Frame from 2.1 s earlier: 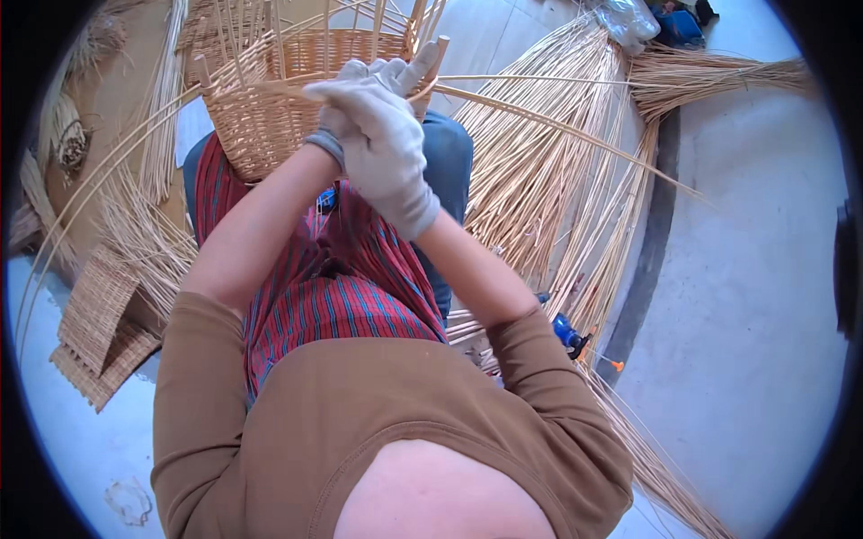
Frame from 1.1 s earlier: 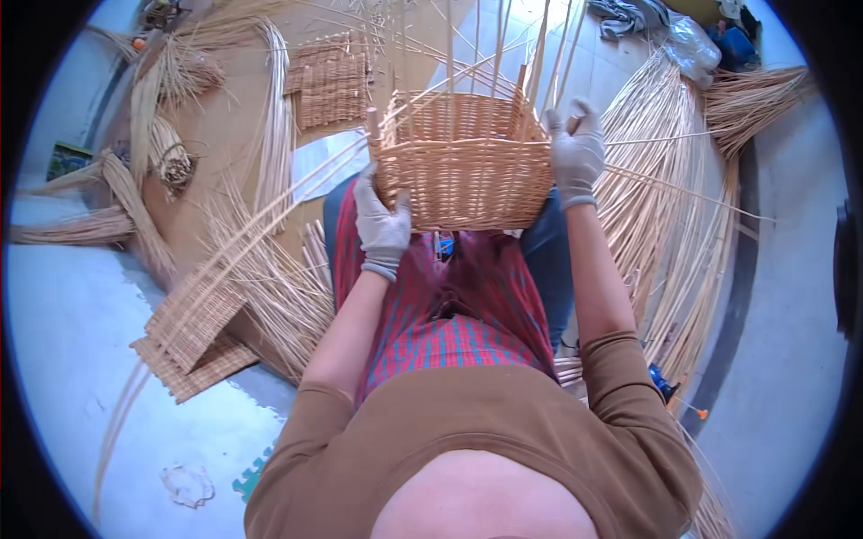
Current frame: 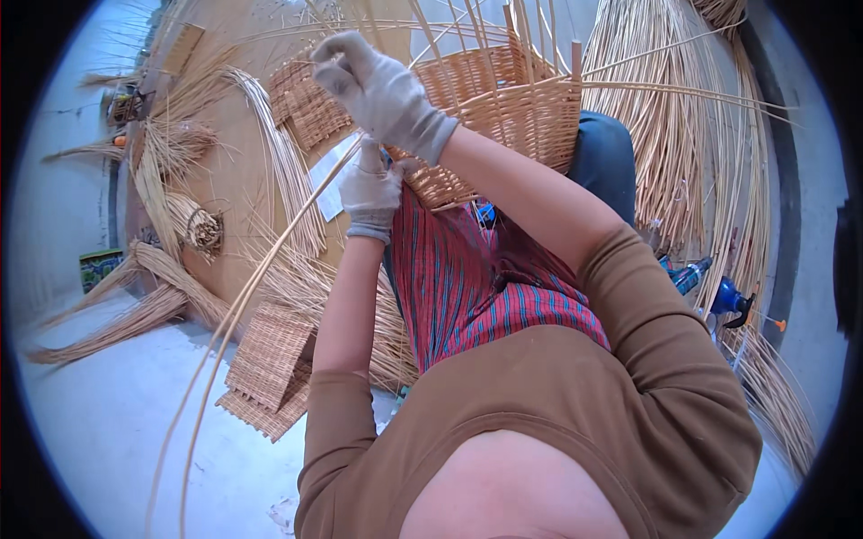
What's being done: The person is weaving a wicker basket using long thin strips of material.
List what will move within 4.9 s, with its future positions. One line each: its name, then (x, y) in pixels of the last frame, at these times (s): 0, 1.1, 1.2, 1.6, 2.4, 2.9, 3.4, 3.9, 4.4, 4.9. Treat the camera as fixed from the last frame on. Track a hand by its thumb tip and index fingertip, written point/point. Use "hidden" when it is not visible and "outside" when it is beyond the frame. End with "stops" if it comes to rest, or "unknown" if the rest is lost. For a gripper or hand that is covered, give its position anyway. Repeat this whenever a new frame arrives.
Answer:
wicker basket: (492, 124) (475, 129) (474, 127) (475, 124) (477, 121) (468, 118) (467, 117) (477, 120) (483, 111) (479, 118)
left hand: (407, 165)/(378, 137) (404, 145)/(385, 134) (407, 129)/(392, 121) (429, 111)/(423, 122) (434, 131)/(417, 130) (491, 86)/(487, 96) (495, 85)/(488, 96) (361, 148)/(355, 148) (367, 143)/(378, 135) (385, 160)/(376, 130)
right hand: (321, 69)/(331, 44) (505, 96)/(487, 108) (507, 99)/(491, 106) (459, 57)/(452, 32) (434, 113)/(449, 110) (568, 71)/(574, 68) (569, 86)/(575, 56) (505, 140)/(500, 103) (373, 224)/(368, 212) (376, 257)/(388, 234)

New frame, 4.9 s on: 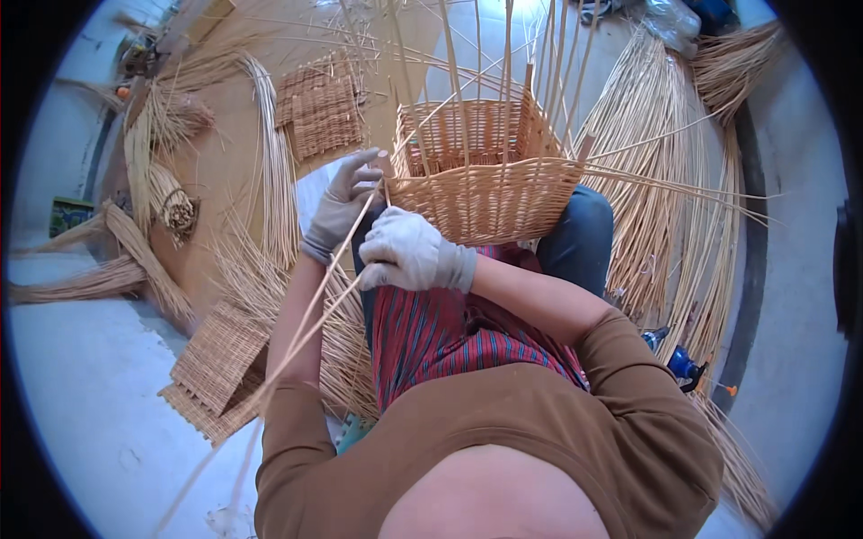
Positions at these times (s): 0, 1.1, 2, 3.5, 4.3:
left hand: (386, 193)/(384, 161) (404, 168)/(385, 150) (509, 162)/(516, 127) (399, 188)/(380, 176) (425, 146)/(415, 151)
right hand: (363, 286)/(376, 265) (430, 150)/(435, 145) (564, 127)/(586, 101) (398, 75)/(389, 62) (512, 154)/(505, 153)

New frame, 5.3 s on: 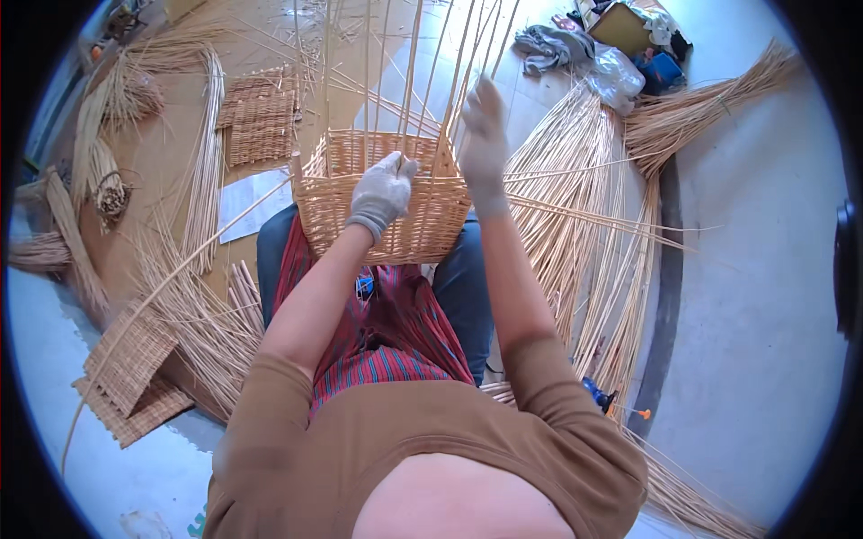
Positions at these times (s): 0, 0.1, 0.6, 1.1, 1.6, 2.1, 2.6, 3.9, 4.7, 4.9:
left hand: (411, 158)/(404, 161) (411, 161)/(404, 170) (336, 199)/(325, 173) (259, 151)/(292, 158) (319, 170)/(316, 156) (318, 169)/(318, 172) (324, 167)/(325, 166) (383, 163)/(369, 165) (436, 167)/(427, 142) (446, 173)/(441, 130)
right hand: (467, 115)/(484, 86) (432, 95)/(447, 58) (438, 191)/(450, 154) (266, 324)/(274, 312) (412, 178)/(411, 174) (328, 85)/(324, 67) (352, 80)/(361, 53) (473, 133)/(490, 107) (503, 100)/(517, 73) (548, 141)/(554, 122)

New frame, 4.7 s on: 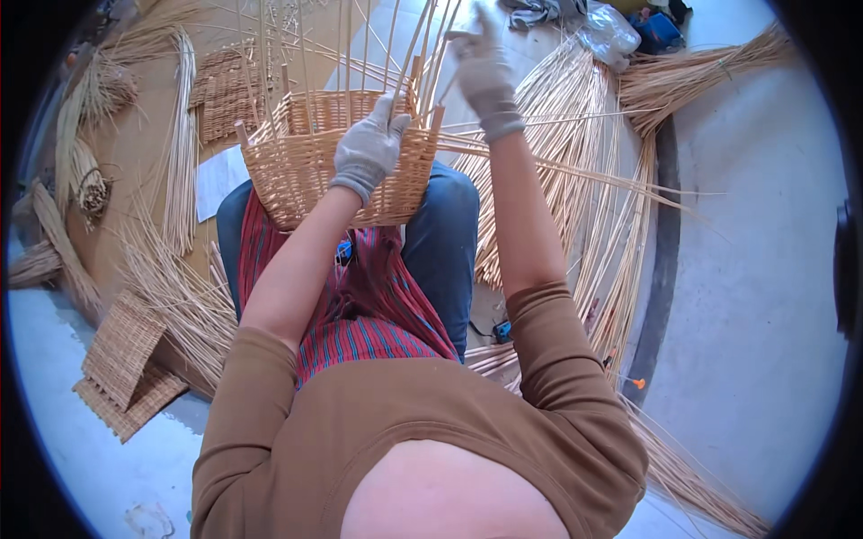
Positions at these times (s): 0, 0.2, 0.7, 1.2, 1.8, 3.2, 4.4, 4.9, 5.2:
small blue and white tape measure: (344, 249) (344, 249) (344, 249) (344, 249) (343, 240) (353, 261) (497, 99) (496, 99) (438, 245)
left hand: (403, 122)/(393, 96) (411, 128)/(402, 81) (421, 150)/(426, 109) (469, 56)/(457, 36) (384, 415)/(391, 411) (337, 221)/(343, 229) (248, 98)/(246, 98) (241, 95)/(241, 97) (249, 145)/(248, 141)
right hand: (470, 44)/(486, 15) (527, 89)/(534, 69) (365, 168)/(365, 127) (425, 105)/(444, 113) (321, 254)/(323, 254) (356, 269)/(345, 250) (477, 98)/(497, 95) (484, 94)/(496, 91) (430, 257)/(436, 255)

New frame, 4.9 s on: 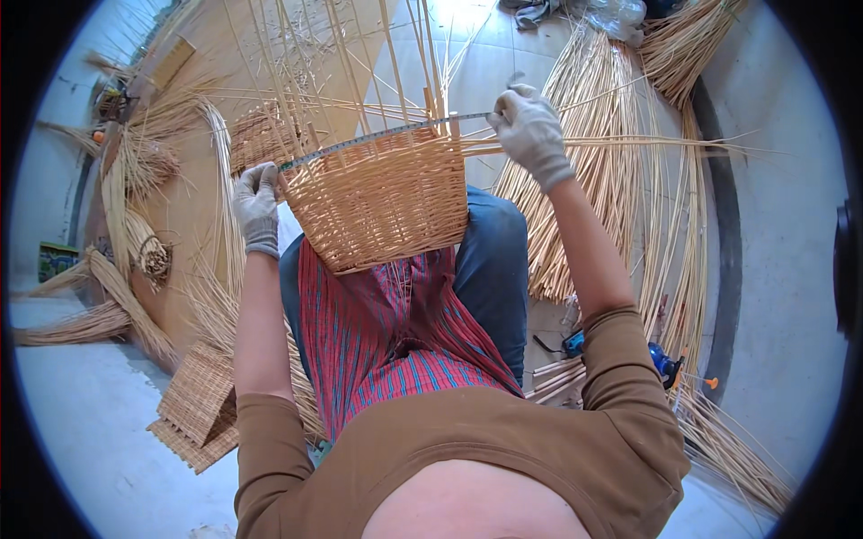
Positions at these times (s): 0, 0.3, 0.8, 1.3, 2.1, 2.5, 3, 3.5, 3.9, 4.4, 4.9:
wicker basket: (378, 193) (381, 201) (381, 198) (373, 192) (379, 199) (368, 198) (363, 180) (362, 215) (361, 212) (347, 218) (347, 218)
small blue and white tape measure: (504, 116) (477, 276) (482, 320) (484, 359) stops
left hand: (267, 164)/(268, 166) (285, 209)/(284, 205) (310, 207)/(299, 194) (438, 170)/(421, 127) (391, 199)/(379, 173) (443, 162)/(430, 120) (248, 148)/(275, 137) (230, 177)/(263, 164) (245, 195)/(282, 179) (280, 259)/(281, 251) (252, 257)/(242, 233)
right hand: (493, 113)/(504, 106) (473, 289)/(480, 285) (444, 357)/(445, 346) (457, 325)/(435, 293) outside (547, 400)/(508, 370) (445, 132)/(463, 122) (437, 229)/(453, 196) (448, 244)/(456, 217) (295, 360)/(280, 346) (325, 344)/(346, 328)

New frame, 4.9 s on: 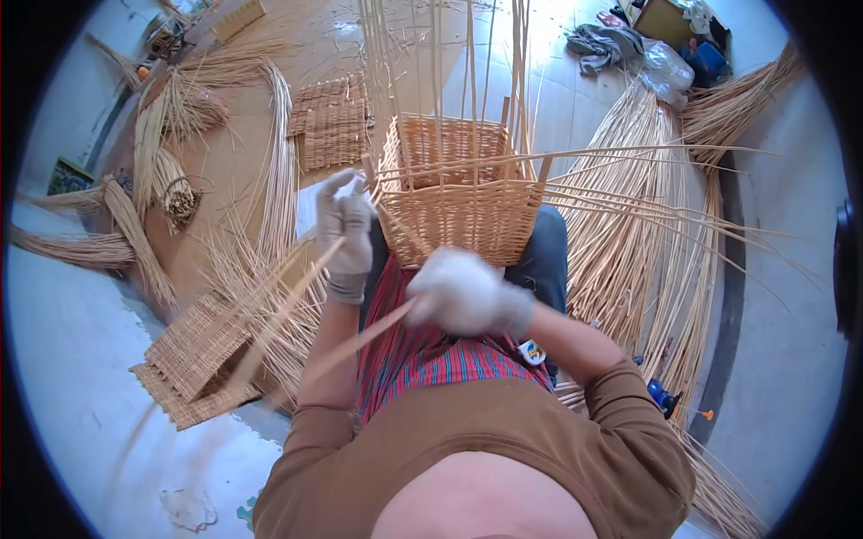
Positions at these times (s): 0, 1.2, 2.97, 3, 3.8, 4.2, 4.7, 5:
left hand: (359, 200)/(352, 174) (408, 167)/(386, 152) (407, 197)/(395, 188) (398, 198)/(385, 188) (371, 235)/(343, 208) (383, 236)/(341, 201) (430, 171)/(432, 158) (436, 173)/(437, 172)
right hand: (416, 301)/(436, 291) (445, 108)/(449, 88) (519, 186)/(516, 172) (496, 200)/(487, 189) (378, 312)/(339, 312) (504, 150)/(513, 137) (446, 90)/(438, 73) (532, 179)/(530, 164)

